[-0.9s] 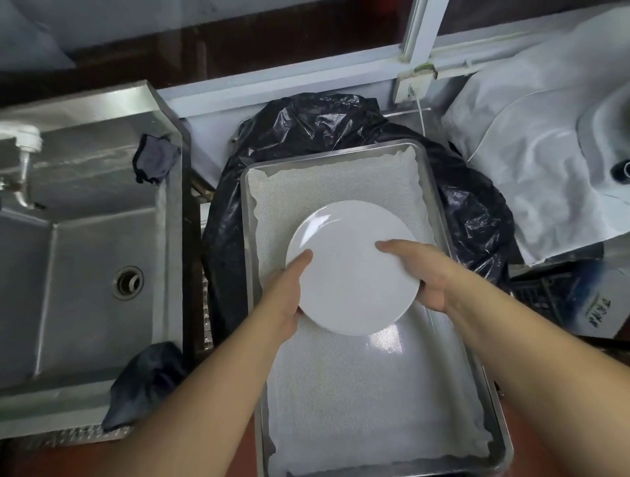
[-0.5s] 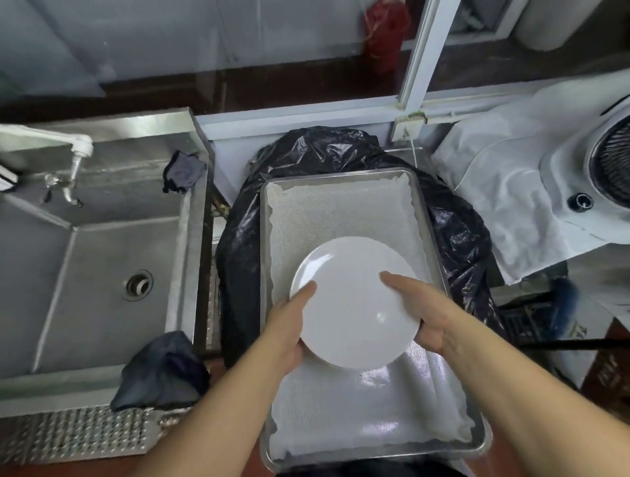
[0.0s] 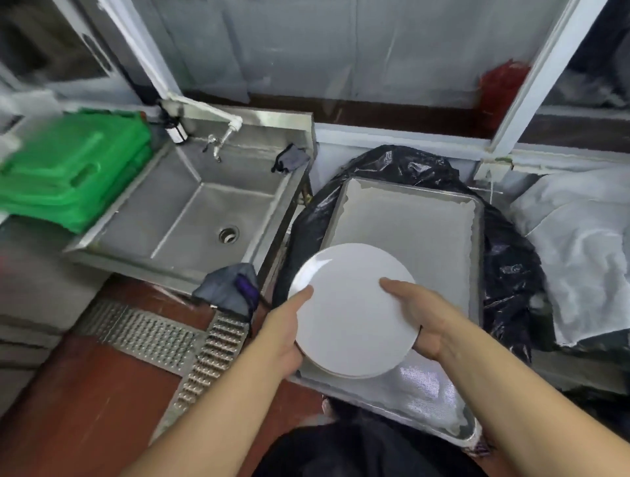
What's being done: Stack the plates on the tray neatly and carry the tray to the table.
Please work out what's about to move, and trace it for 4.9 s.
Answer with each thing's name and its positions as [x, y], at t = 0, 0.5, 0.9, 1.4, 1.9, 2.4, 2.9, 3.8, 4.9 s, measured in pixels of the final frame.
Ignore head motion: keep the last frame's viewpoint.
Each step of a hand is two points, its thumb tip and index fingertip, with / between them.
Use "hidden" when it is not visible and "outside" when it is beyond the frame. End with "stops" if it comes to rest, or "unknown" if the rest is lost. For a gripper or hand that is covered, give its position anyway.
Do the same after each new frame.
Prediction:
stack of round white plates: [354, 310] [227, 408] outside outside outside hidden hidden hidden hidden
left hand: [313, 290]/[324, 296] [165, 415]/[191, 406] outside outside outside unknown
right hand: [380, 283]/[376, 289] [233, 365]/[241, 363] outside outside outside unknown

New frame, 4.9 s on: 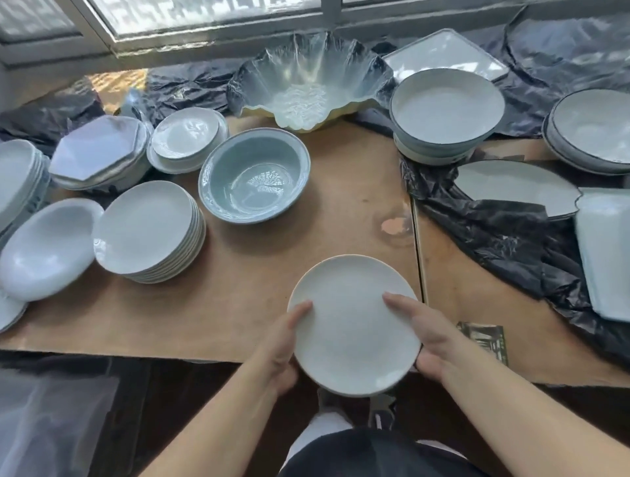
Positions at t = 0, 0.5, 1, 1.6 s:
stack of round white plates: [355, 325] [336, 278] [335, 271] [334, 273]
left hand: [312, 303]/[320, 312] [305, 259]/[307, 269] [306, 252]/[308, 263] [300, 252]/[297, 265]
right hand: [381, 295]/[374, 302] [361, 260]/[357, 267] [358, 254]/[354, 260] [363, 256]/[374, 267]

